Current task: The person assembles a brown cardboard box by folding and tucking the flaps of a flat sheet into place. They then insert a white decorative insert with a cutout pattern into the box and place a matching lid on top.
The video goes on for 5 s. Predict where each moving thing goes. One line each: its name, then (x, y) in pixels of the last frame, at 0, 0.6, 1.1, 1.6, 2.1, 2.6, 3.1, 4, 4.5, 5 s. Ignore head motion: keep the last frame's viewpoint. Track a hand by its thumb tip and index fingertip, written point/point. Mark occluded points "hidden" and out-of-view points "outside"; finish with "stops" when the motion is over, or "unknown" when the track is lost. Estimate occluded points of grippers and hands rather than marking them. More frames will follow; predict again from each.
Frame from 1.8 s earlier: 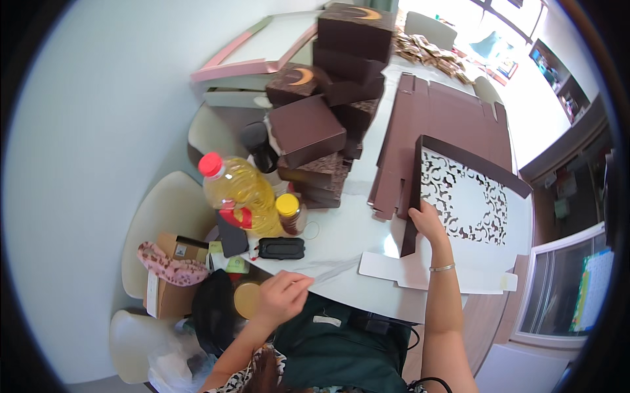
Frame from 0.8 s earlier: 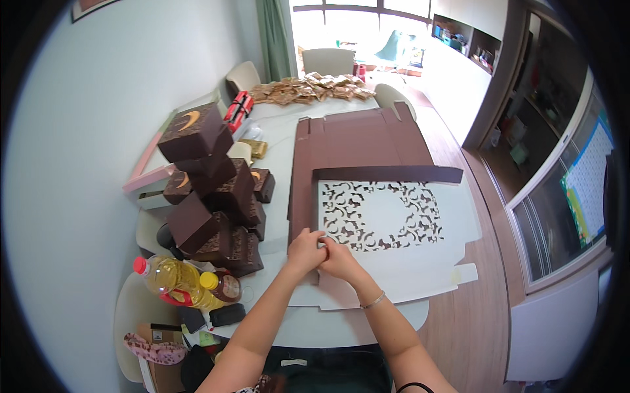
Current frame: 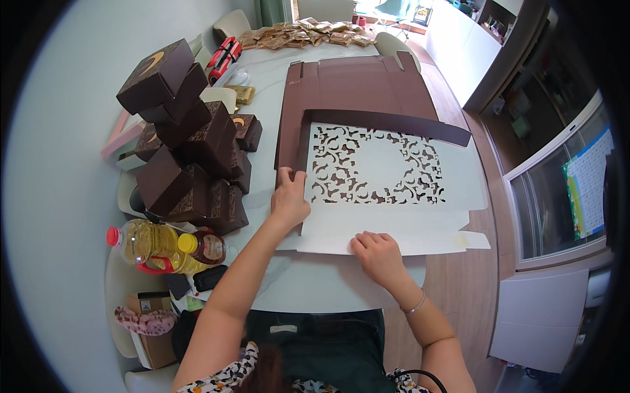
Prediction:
brown and white cardboard box lid with cutout pattern: (377, 167) (376, 161) (377, 167) (377, 171) (377, 174) (379, 174) (375, 168) (370, 138) (369, 142) (375, 146)
left hand: (298, 199)/(302, 180) (331, 175)/(303, 188) (300, 200)/(309, 190) (307, 198)/(303, 173) (304, 222)/(306, 217) (273, 240)/(283, 240) (324, 261)/(332, 251) (322, 214)/(322, 213) (335, 216)/(346, 209) (335, 218)/(346, 207)
right hand: (361, 249)/(359, 246) (372, 203)/(375, 202) (361, 233)/(358, 229) (318, 254)/(318, 253) (320, 257)/(323, 259) (326, 248)/(329, 249) (370, 248)/(369, 247) (365, 220)/(368, 219) (370, 206)/(374, 206) (367, 220)/(373, 211)

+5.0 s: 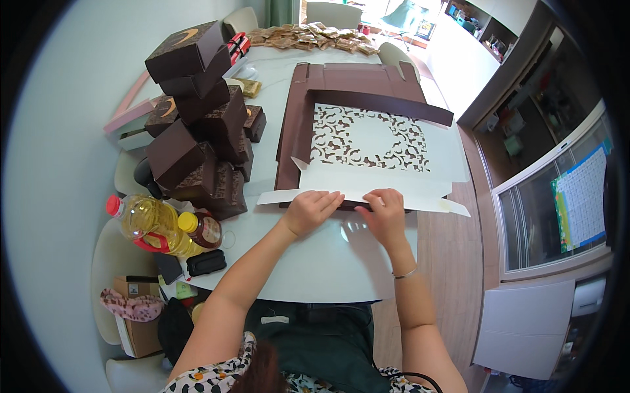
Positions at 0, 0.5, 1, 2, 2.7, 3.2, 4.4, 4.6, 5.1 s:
left hand: (330, 206)/(341, 196) (331, 200)/(337, 191) (332, 197)/(336, 191) (362, 208)/(359, 208) (341, 213)/(337, 202) (320, 212)/(314, 198) (304, 234)/(303, 219) (307, 233)/(304, 220) (305, 212)/(294, 201)
right hand: (361, 209)/(367, 200) (359, 203)/(357, 200) (375, 199)/(373, 195) (412, 209)/(415, 208) (413, 209)/(416, 208) (416, 211)/(419, 210) (409, 232)/(411, 227) (409, 231)/(411, 226) (412, 217)/(415, 214)

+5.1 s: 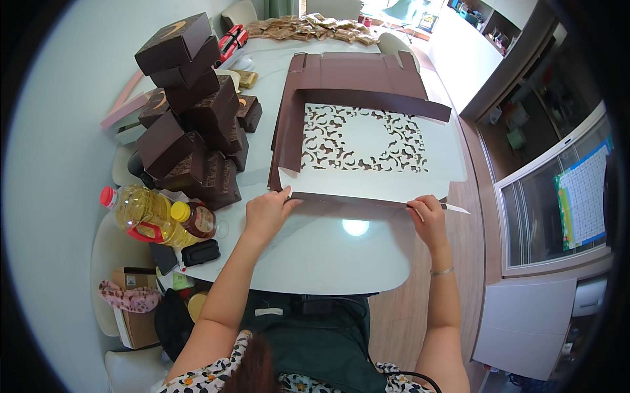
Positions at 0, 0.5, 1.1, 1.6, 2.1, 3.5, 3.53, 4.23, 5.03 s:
left hand: (298, 202)/(288, 191) (293, 181)/(282, 188) (297, 177)/(288, 175) (296, 177)/(284, 171) (301, 186)/(286, 176) (311, 191)/(302, 156) (311, 193)/(303, 157) (313, 203)/(316, 175) (319, 197)/(322, 171)
right hand: (409, 208)/(412, 205) (405, 178)/(407, 179) (398, 172)/(400, 175) (333, 176)/(342, 176) (318, 173)/(326, 176) (312, 178)/(316, 178) (312, 178)/(316, 177) (326, 174)/(336, 171) (331, 171)/(337, 157)

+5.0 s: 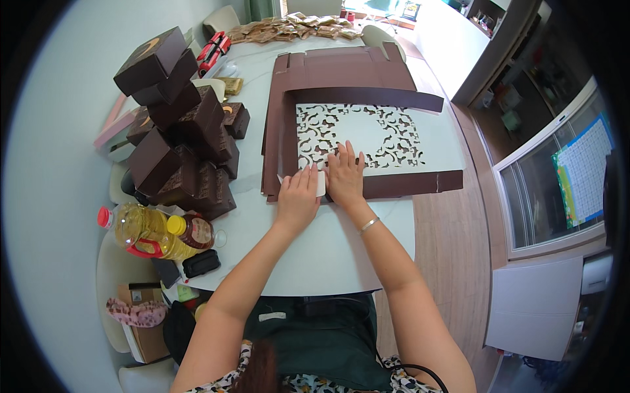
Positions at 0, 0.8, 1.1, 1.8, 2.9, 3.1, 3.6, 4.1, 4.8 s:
left hand: (315, 198)/(315, 172) (321, 203)/(326, 191) (318, 202)/(325, 190) (313, 196)/(319, 182) (313, 201)/(318, 186) (316, 204)/(320, 187) (315, 204)/(319, 187) (312, 204)/(318, 187) (330, 195)/(334, 179)
right hand: (324, 170)/(330, 156) (331, 178)/(334, 156) (365, 204)/(365, 183) (377, 193)/(377, 179) (374, 163)/(380, 172) (381, 163)/(386, 167) (396, 166)/(401, 176) (400, 187)/(412, 179) (407, 180)/(407, 177)

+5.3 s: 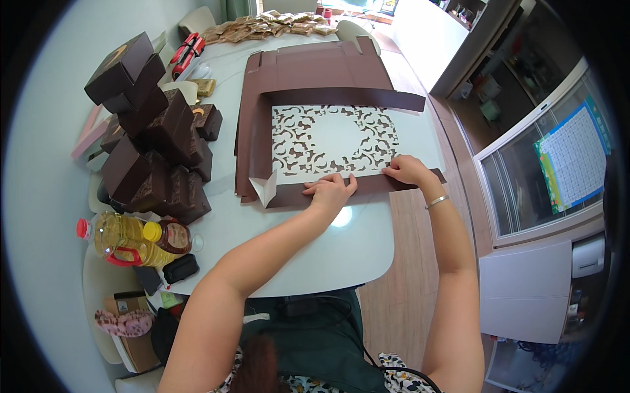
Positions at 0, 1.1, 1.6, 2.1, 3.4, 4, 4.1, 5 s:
left hand: (331, 191)/(349, 173) (328, 197)/(350, 177) (330, 196)/(335, 174) (252, 194)/(255, 177) (251, 183)/(271, 168) (261, 189)/(275, 176) (261, 186)/(273, 177) (264, 190)/(268, 183)
right hand: (383, 170)/(393, 174) (404, 182)/(403, 181) (332, 199)/(329, 192) (329, 197)/(326, 193) (330, 198)/(328, 198) (331, 202)/(329, 201) stops

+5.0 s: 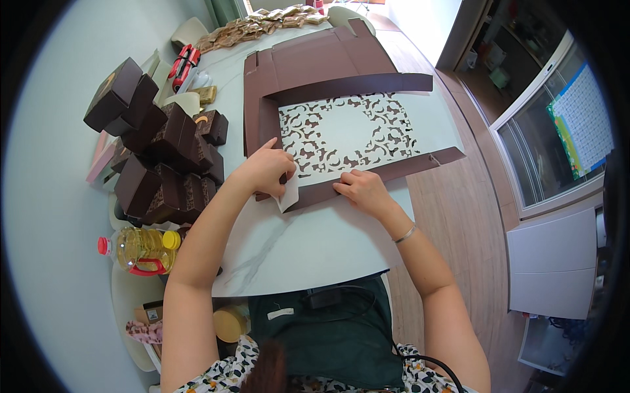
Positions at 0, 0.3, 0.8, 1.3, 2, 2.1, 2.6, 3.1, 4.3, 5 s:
brown and white cardboard box lid with cutout pattern: (345, 133) (345, 134) (345, 134) (346, 137) (344, 135) (344, 136) (341, 136) (340, 139) (314, 123) (297, 118)
left hand: (278, 187)/(282, 179) (281, 189)/(283, 180) (283, 183)/(279, 180) (265, 187)/(262, 174) (275, 187)/(260, 171) (285, 189)/(266, 172) (275, 175)/(263, 173) (279, 175)/(256, 177) (305, 209)/(315, 191) (344, 180)/(345, 167)
right hand: (350, 192)/(346, 191) (349, 193)/(346, 192) (349, 191)/(343, 189) (349, 186)/(343, 185) (344, 180)/(345, 180) (344, 178)/(347, 178) (337, 179)/(340, 179) (329, 184)/(330, 186) (359, 158)/(363, 160) (358, 182)/(351, 166)

